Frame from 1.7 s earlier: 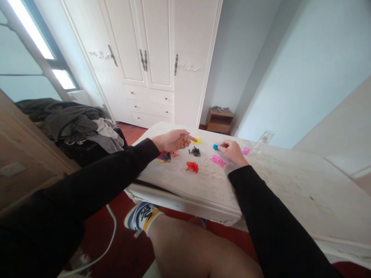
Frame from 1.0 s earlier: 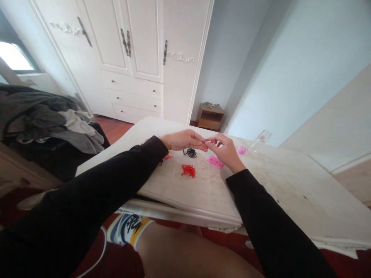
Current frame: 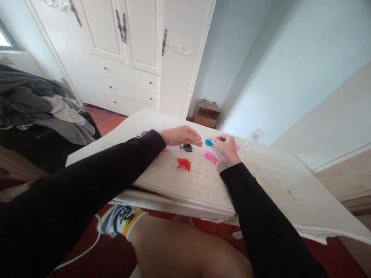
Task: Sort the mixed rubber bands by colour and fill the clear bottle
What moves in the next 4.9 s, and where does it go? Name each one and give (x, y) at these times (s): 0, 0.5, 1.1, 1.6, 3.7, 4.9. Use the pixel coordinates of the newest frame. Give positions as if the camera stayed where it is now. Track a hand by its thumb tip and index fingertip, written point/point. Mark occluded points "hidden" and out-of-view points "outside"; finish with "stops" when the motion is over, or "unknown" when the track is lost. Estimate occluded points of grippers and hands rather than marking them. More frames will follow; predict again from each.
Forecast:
left hand: (202, 141)/(200, 141) (202, 141)/(201, 142) (203, 137)/(202, 144) (202, 143)/(199, 145) (191, 126)/(193, 126) (193, 138)/(190, 143)
right hand: (213, 138)/(215, 142) (205, 139)/(207, 141) (202, 140)/(203, 142) (205, 137)/(206, 138) (207, 137)/(208, 143) (205, 138)/(207, 144)

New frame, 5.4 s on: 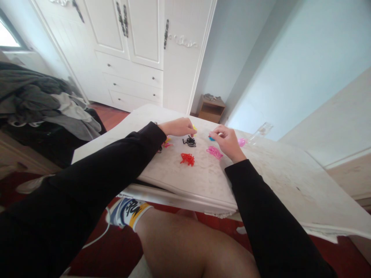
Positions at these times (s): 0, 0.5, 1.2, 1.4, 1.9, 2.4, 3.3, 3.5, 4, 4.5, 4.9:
handful of mixed rubber bands: hidden hidden hidden hidden (156, 118) (150, 120) (198, 132) (198, 135) hidden hidden hidden
left hand: (194, 133)/(193, 135) (191, 122)/(194, 123) (156, 134)/(157, 132) (155, 134)/(154, 134) (158, 117)/(153, 119) (152, 116)/(155, 115) (209, 129)/(199, 131) (211, 131)/(200, 134) (210, 129)/(204, 135) (191, 121)/(191, 126) (192, 120)/(193, 126)
right hand: (209, 133)/(211, 139) (209, 133)/(211, 139) (212, 133)/(214, 139) (213, 134)/(214, 140) (213, 134)/(213, 139) (212, 135)/(214, 141) (208, 131)/(211, 134) (203, 133)/(207, 135) (209, 129)/(211, 134) (210, 128)/(210, 127) (211, 129)/(211, 132)

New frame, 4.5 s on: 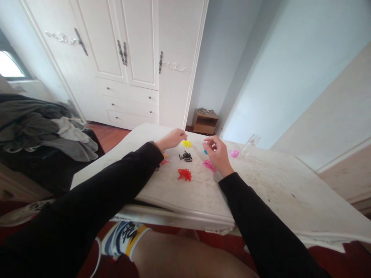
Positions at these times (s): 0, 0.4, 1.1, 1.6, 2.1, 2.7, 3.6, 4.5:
left hand: (186, 136)/(186, 141) (187, 136)/(188, 141) (202, 143)/(194, 149) (201, 144)/(196, 147) (197, 141)/(200, 145) (199, 148)/(196, 149) (189, 141)/(187, 143) (198, 147)/(198, 147)
right hand: (204, 143)/(204, 142) (205, 143)/(205, 147) (197, 148)/(198, 149) (202, 146)/(204, 149) (187, 168)/(187, 167) (196, 148)/(197, 151) (201, 146)/(203, 145) (192, 153)/(194, 152)

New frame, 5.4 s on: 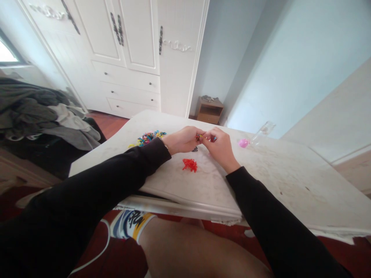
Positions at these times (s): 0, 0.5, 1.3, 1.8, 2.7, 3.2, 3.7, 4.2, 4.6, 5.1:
handful of mixed rubber bands: (201, 137) (199, 138) (198, 137) (198, 134) (197, 138) (195, 136) (194, 134) (199, 139) (196, 137) (193, 136)
left hand: (206, 136)/(208, 134) (207, 135)/(207, 134) (204, 134)/(205, 136) (202, 132)/(203, 131) (206, 134)/(204, 136) (192, 124)/(191, 128) (203, 116)/(204, 131) (209, 124)/(207, 138) (206, 133)/(207, 136) (198, 135)/(204, 130)
right hand: (202, 138)/(204, 142) (205, 134)/(208, 139) (211, 130)/(214, 134) (206, 133)/(207, 137) (204, 134)/(207, 137) (202, 134)/(210, 130) (204, 134)/(207, 134) (205, 134)/(206, 138) (215, 130)/(214, 133) (218, 134)/(220, 136)

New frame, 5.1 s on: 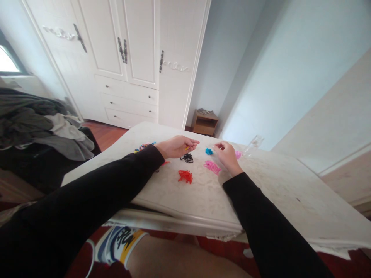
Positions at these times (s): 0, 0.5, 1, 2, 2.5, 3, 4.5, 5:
handful of mixed rubber bands: (189, 148) (192, 148) (191, 151) (186, 146) (187, 150) hidden (186, 139) (193, 148)
left hand: (193, 147)/(199, 142) (198, 145)/(203, 144) (201, 152)/(206, 149) (194, 145)/(197, 148) (204, 148)/(199, 152) (189, 138)/(187, 140) (197, 126)/(196, 142) (206, 135)/(195, 150)
right hand: (212, 146)/(214, 148) (199, 148)/(200, 149) (199, 148)/(200, 149) (203, 145)/(204, 147) (202, 145)/(203, 146) (191, 162)/(191, 163) (200, 147)/(200, 147) (199, 147)/(197, 148)

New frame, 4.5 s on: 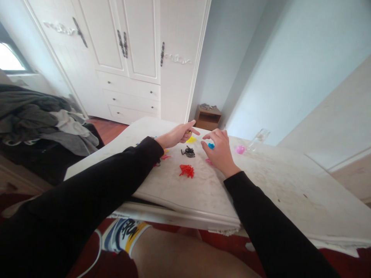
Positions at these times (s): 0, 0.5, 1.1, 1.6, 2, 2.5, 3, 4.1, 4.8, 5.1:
handful of mixed rubber bands: (188, 133) (195, 142) (192, 142) (190, 142) (193, 145) hidden hidden (195, 146) hidden hidden
black rubber band: hidden (197, 141) (189, 140) hidden hidden hidden hidden hidden hidden hidden
yellow rubber band: hidden hidden hidden hidden (197, 144) (201, 140) (193, 133) hidden hidden hidden
left hand: (199, 120)/(198, 136) (208, 128)/(197, 144) (195, 146)/(195, 149) (205, 133)/(194, 147) (206, 133)/(197, 146) (205, 140)/(201, 145) (198, 135)/(195, 138) (209, 128)/(206, 141) (207, 146)/(205, 143) (208, 144)/(202, 141)
right hand: (202, 142)/(202, 142) (201, 142)/(198, 142) (206, 139)/(205, 139) (201, 142)/(202, 145) (200, 143)/(200, 145) (204, 139)/(204, 141) (204, 139)/(205, 137) (196, 147)/(197, 148) (202, 141)/(203, 145) (204, 143)/(205, 145)

